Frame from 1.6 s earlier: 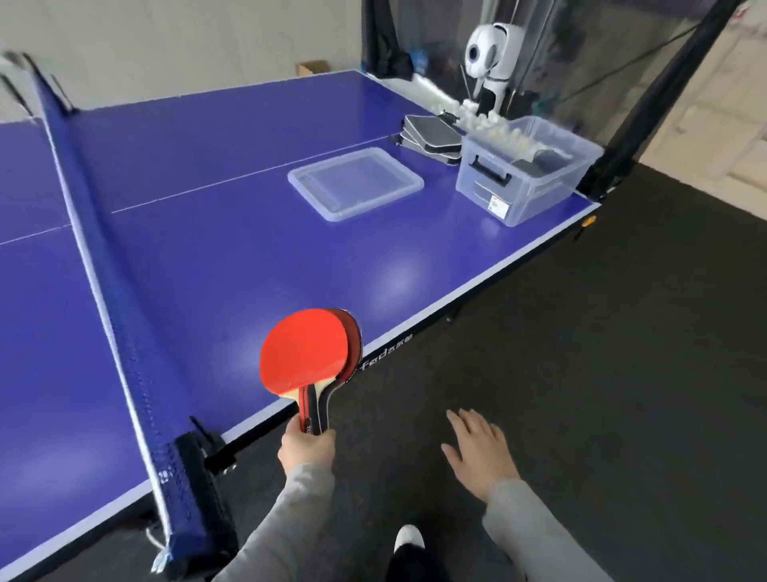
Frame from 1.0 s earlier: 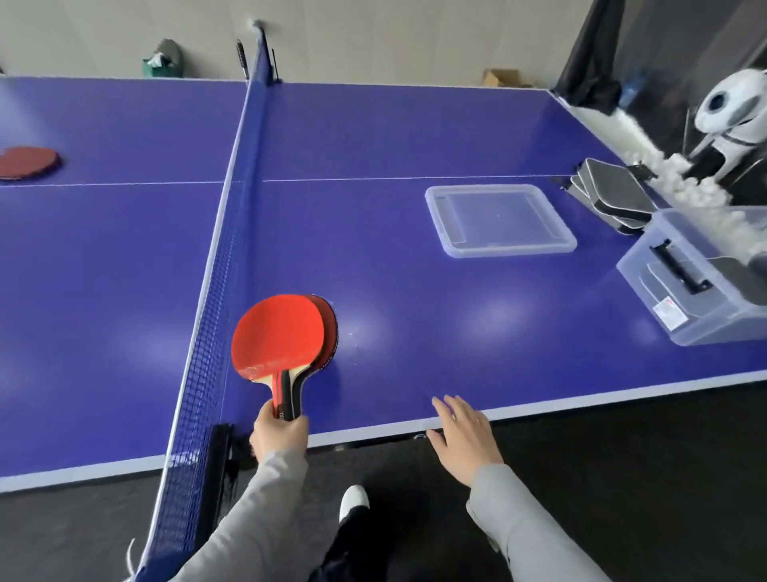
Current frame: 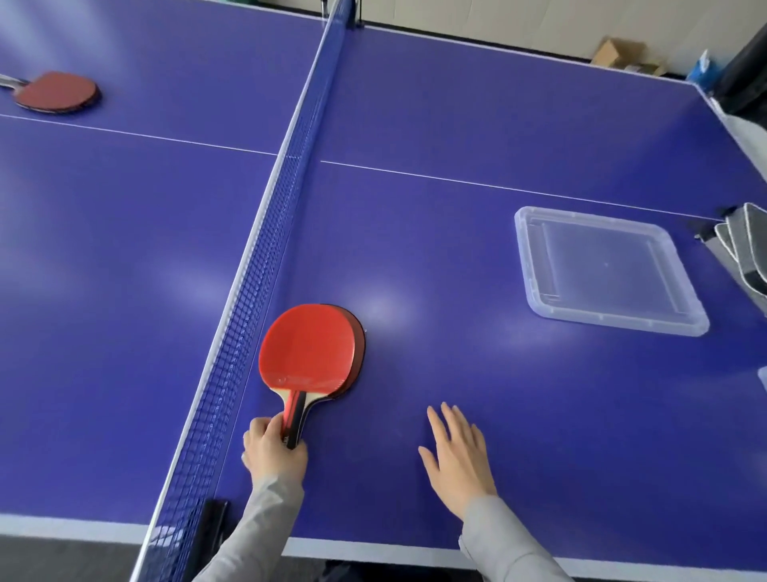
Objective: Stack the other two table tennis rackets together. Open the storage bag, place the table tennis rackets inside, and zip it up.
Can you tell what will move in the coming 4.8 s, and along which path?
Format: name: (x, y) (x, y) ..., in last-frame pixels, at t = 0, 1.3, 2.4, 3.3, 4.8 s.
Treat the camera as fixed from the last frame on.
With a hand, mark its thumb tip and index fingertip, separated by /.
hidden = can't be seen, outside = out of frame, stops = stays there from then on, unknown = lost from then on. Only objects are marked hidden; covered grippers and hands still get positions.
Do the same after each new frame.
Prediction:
gray zippered racket bag: (753, 244) (753, 244) (753, 244) (753, 244) outside
left hand: (295, 449)/(292, 428) (494, 435)/(481, 379) outside outside outside
right hand: (423, 441)/(432, 403) (557, 471)/(570, 432) outside outside outside

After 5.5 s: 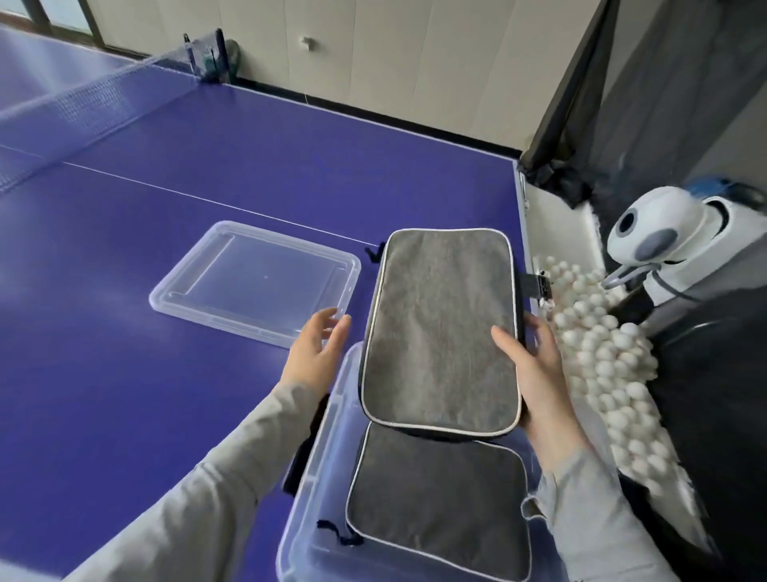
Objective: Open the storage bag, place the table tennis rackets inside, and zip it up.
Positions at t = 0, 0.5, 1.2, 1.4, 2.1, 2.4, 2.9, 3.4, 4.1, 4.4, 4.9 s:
gray zippered racket bag: (442, 331) (122, 452) outside outside outside outside outside outside outside outside outside
left hand: (346, 319)/(341, 311) (20, 420)/(26, 387) outside outside outside outside outside outside outside outside outside
right hand: (494, 328)/(508, 311) (167, 463)/(192, 419) outside outside outside outside outside outside outside outside outside

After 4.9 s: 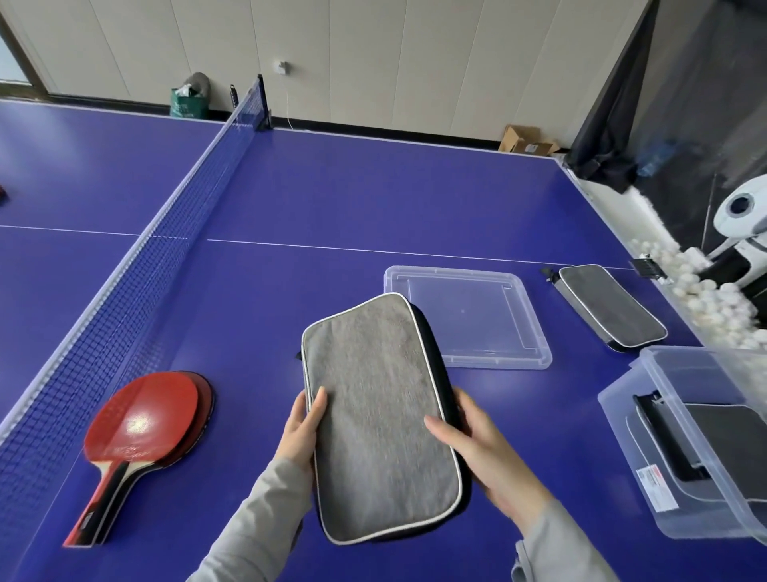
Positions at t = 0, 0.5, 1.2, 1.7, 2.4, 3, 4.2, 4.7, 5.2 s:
stacked red table tennis rackets: (143, 432) (143, 432) (143, 432) (143, 432) (143, 432) (143, 432) (172, 416) (335, 422) (425, 444)
gray zippered racket bag: (382, 416) (413, 408) (394, 442) (380, 468) (376, 465) stops
left hand: (330, 389)/(335, 385) (425, 393)/(397, 362) (354, 425)/(347, 387) (272, 469)/(274, 435) (352, 481)/(328, 435) (141, 495)/(92, 472) (157, 482)/(135, 488) (324, 484)/(307, 489) (420, 504)/(404, 504)
right hand: (424, 415)/(421, 396) (416, 435)/(426, 403) (442, 437)/(433, 412) (498, 477)/(486, 457) (419, 485)/(425, 443) (435, 476)/(450, 437) (454, 476)/(473, 443) (474, 489)/(484, 455) (480, 501)/(482, 463)

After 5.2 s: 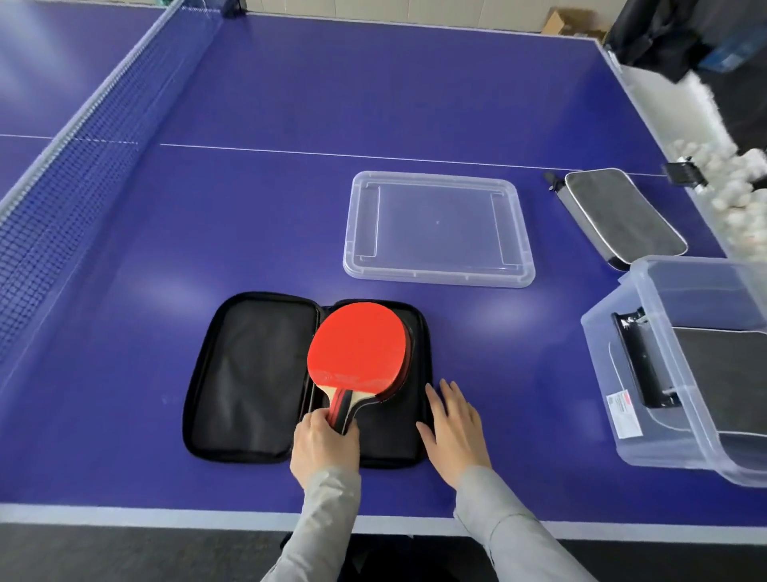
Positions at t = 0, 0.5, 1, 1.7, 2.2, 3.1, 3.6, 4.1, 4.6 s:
stacked red table tennis rackets: (357, 358) (374, 356) (373, 359) (373, 359) (373, 359) hidden hidden hidden hidden
gray zippered racket bag: (307, 380) (307, 380) (307, 380) (314, 379) (343, 365) (381, 386) (389, 386) (392, 385) (366, 344)
left hand: (351, 416)/(335, 415) (380, 412)/(359, 414) (331, 407)/(310, 399) (194, 424)/(182, 407) (337, 444)/(326, 397) (339, 366)/(318, 362) (365, 369)/(337, 360) (373, 370)/(347, 348) (343, 339)/(310, 341)
right hand: (420, 417)/(430, 381) (420, 420)/(428, 383) (423, 421)/(431, 385) (422, 421)/(431, 385) (364, 357)/(369, 334) (428, 384)/(427, 373) (441, 382)/(439, 361) (444, 379)/(447, 361) (433, 403)/(453, 396)

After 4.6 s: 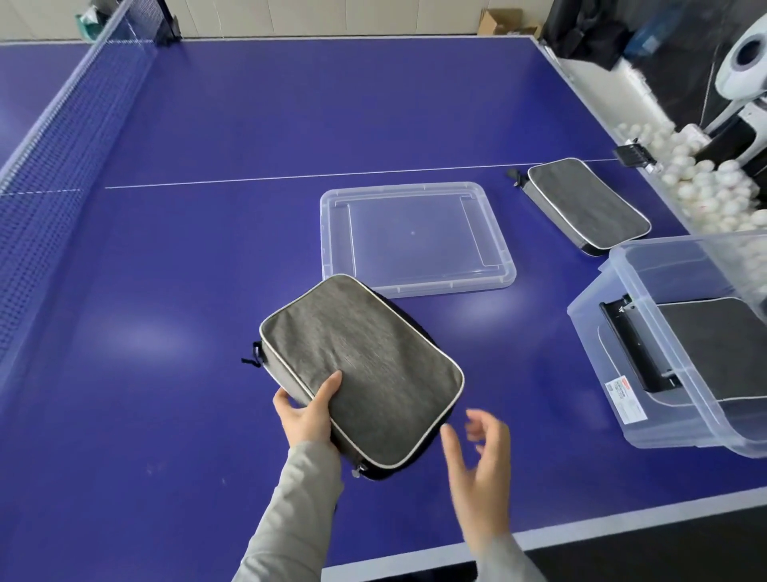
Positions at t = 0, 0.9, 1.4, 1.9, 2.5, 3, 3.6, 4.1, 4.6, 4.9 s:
gray zippered racket bag: (361, 372) (341, 359) (347, 362) (333, 379) (328, 387) (337, 375) (360, 390) (337, 375) (309, 371) (295, 382)
left hand: (337, 372)/(302, 379) (325, 362)/(287, 381) (323, 368)/(291, 379) (319, 390)/(287, 404) (312, 407)/(283, 400) (305, 395)/(283, 360) (327, 404)/(310, 349) (309, 385)/(294, 322) (285, 374)/(283, 314) (285, 378)/(305, 315)
right hand: (443, 427)/(461, 414) (388, 455)/(389, 468) (433, 434)/(446, 443) (433, 410)/(447, 425) (447, 380)/(457, 388) (432, 359)/(435, 360) (442, 319)/(443, 317) (451, 292)/(451, 288) (416, 277)/(417, 273) (385, 272)/(381, 268)

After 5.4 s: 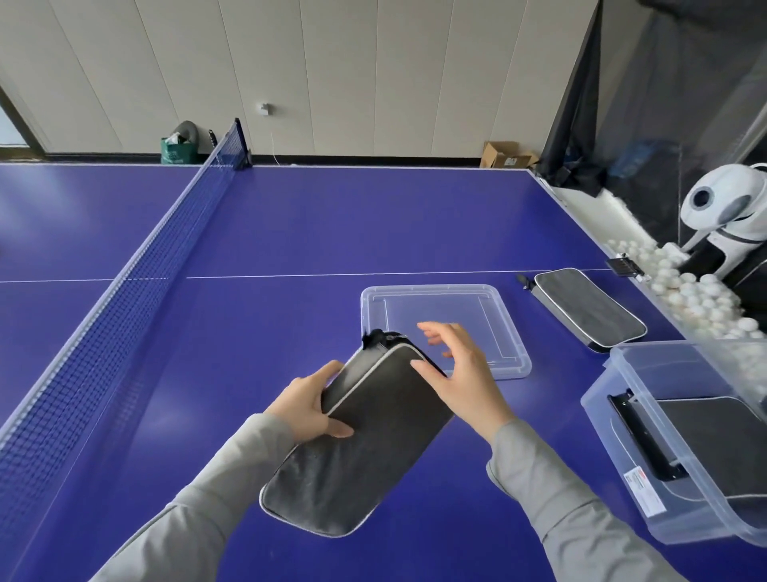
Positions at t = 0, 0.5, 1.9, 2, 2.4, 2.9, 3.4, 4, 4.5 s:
gray zippered racket bag: (357, 434) (336, 378) (697, 504) outside outside outside (744, 433) (721, 435) (752, 433)
left hand: (352, 432)/(349, 379) (317, 392)/(298, 375) (573, 464)/(546, 397) (631, 486)/(594, 413) outside/(716, 401) (747, 405)/(711, 377) (678, 434)/(638, 411) (660, 445)/(620, 424) (687, 421)/(663, 382)
right hand: (415, 361)/(417, 332) (426, 406)/(442, 384) outside outside outside outside outside outside/(760, 401) outside/(766, 369)

